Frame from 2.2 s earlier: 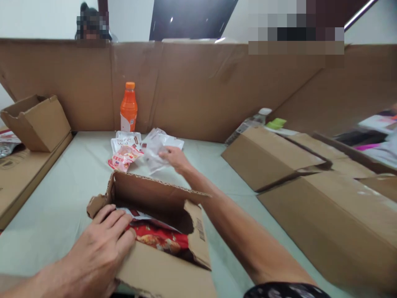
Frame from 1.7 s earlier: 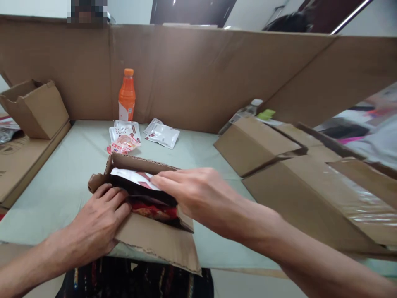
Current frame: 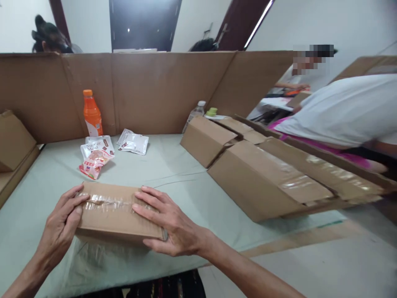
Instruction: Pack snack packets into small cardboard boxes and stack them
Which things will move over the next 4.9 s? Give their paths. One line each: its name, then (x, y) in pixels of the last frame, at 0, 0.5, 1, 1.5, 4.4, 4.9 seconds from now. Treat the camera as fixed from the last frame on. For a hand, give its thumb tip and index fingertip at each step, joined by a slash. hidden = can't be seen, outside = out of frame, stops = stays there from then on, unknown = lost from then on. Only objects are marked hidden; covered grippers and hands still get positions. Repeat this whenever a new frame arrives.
small taped cardboard box: (118, 214) (188, 146) stops
small cardboard box with torn flaps: (14, 141) (14, 141) (14, 141) (14, 141) (115, 191) (105, 197)
left hand: (80, 207)/(89, 195) (126, 208)/(130, 196) (130, 213)/(133, 199) (108, 202)/(110, 186) (77, 212)/(83, 222) (67, 243)/(52, 211)
right hand: (148, 244)/(133, 209) (193, 153)/(196, 143) (168, 161)/(172, 150) (127, 183)/(126, 177) (135, 164)/(133, 165) (142, 160)/(136, 162)

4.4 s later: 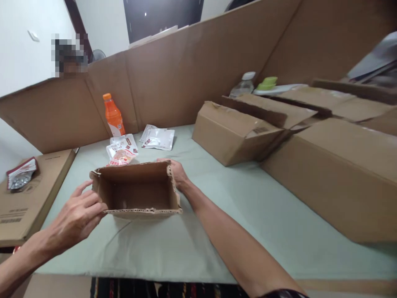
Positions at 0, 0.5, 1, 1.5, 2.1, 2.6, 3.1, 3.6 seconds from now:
small cardboard box with torn flaps: (136, 190) (129, 195) (135, 197) (146, 199) stops
pink snack packet: (123, 158) (123, 158) (123, 158) (123, 158) (129, 170) (135, 172) (152, 163) (183, 147)
left hand: (102, 209)/(109, 217) (98, 233)/(85, 206) (99, 226)/(105, 213) (118, 189)/(121, 182) (118, 192)/(122, 181) (120, 190)/(122, 184) (121, 189)/(122, 183) (119, 179)/(118, 178)
right hand: (158, 161)/(156, 162) (165, 156)/(160, 159) (162, 162)/(159, 162) (154, 168)/(156, 169) (137, 166)/(141, 165) (139, 172)/(136, 164) unknown

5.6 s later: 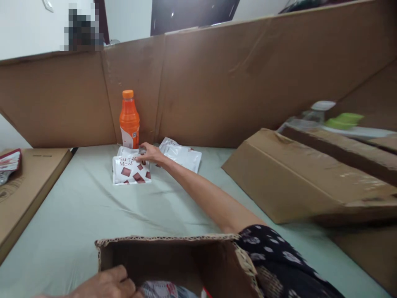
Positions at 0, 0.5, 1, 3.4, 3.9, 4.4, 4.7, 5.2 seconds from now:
white Super Meal packet: (131, 168) (130, 197) outside outside outside outside outside hidden
white Super Meal packet: (183, 156) (183, 156) (183, 156) outside (166, 279) outside outside hidden
right hand: (134, 160)/(136, 150) (141, 193)/(131, 191) outside unknown

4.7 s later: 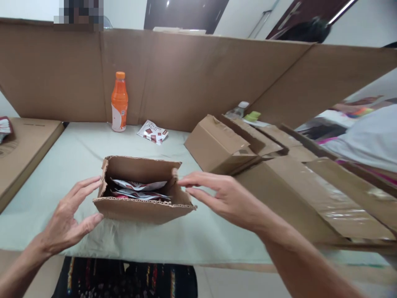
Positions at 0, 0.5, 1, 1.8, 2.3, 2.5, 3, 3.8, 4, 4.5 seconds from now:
small cardboard box with torn flaps: (143, 190) (143, 190) (132, 190) (255, 196) (257, 194) stops
left hand: (99, 208)/(105, 183) (102, 189)/(105, 174) (99, 192)/(109, 177) (226, 188)/(212, 162) (218, 227)/(224, 206) (183, 237)/(194, 223) (125, 232)/(135, 217) (57, 222)/(56, 206) unknown
right hand: (184, 185)/(174, 187) (169, 178)/(158, 160) (154, 216)/(141, 180) (272, 214)/(286, 193) (275, 218)/(317, 203) (240, 239)/(244, 223) (146, 190)/(145, 177) (115, 254)/(105, 226) (102, 284)/(91, 245) (90, 288)/(77, 259)

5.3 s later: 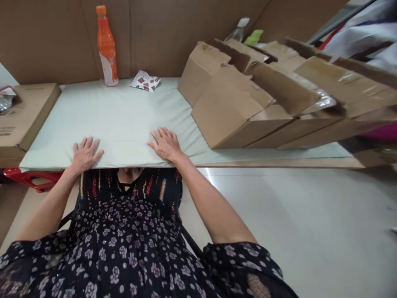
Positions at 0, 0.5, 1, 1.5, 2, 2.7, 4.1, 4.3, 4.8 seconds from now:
small cardboard box with torn flaps: (233, 109) (233, 109) (233, 109) (233, 109) (233, 109) (202, 109) (133, 126) (128, 121) (128, 115)
white Super Meal packet: hidden hidden hidden hidden hidden hidden (177, 39) (172, 14) (133, 73)
white Super Meal packet: hidden hidden hidden hidden hidden hidden (187, 3) outside (141, 78)
left hand: (101, 151)/(99, 142) (100, 152)/(96, 143) (96, 151)/(93, 142) (96, 152)/(93, 143) (103, 154)/(102, 146) (116, 151)/(117, 133) (109, 147)/(94, 120) (106, 144)/(90, 120) (106, 142)/(92, 119)
right hand: (149, 142)/(151, 134) (149, 144)/(151, 135) (147, 143)/(150, 133) (148, 144)/(150, 134) (160, 163)/(155, 154) (196, 103)/(191, 109) (165, 48)/(165, 57) (167, 37)/(167, 45) (130, 40)/(129, 46)

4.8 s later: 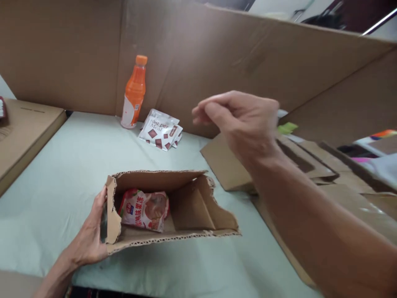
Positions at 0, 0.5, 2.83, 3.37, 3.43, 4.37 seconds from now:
small taped cardboard box: (223, 164) (223, 164) (223, 164) (223, 164) (223, 164) (297, 155)
small cardboard box with torn flaps: (166, 209) (158, 207) (27, 94) (64, 91) stops
pink snack packet: (145, 210) (137, 209) (153, 134) stops
left hand: (120, 239)/(105, 188) (119, 230)/(105, 185) (46, 133)/(12, 120) (127, 193)/(127, 175) (134, 192)/(136, 174) outside
right hand: (198, 110)/(189, 114) (155, 205)/(141, 198) (170, 185)/(166, 181) (168, 178)/(162, 171) (167, 178)/(162, 171) (263, 153)/(272, 140)

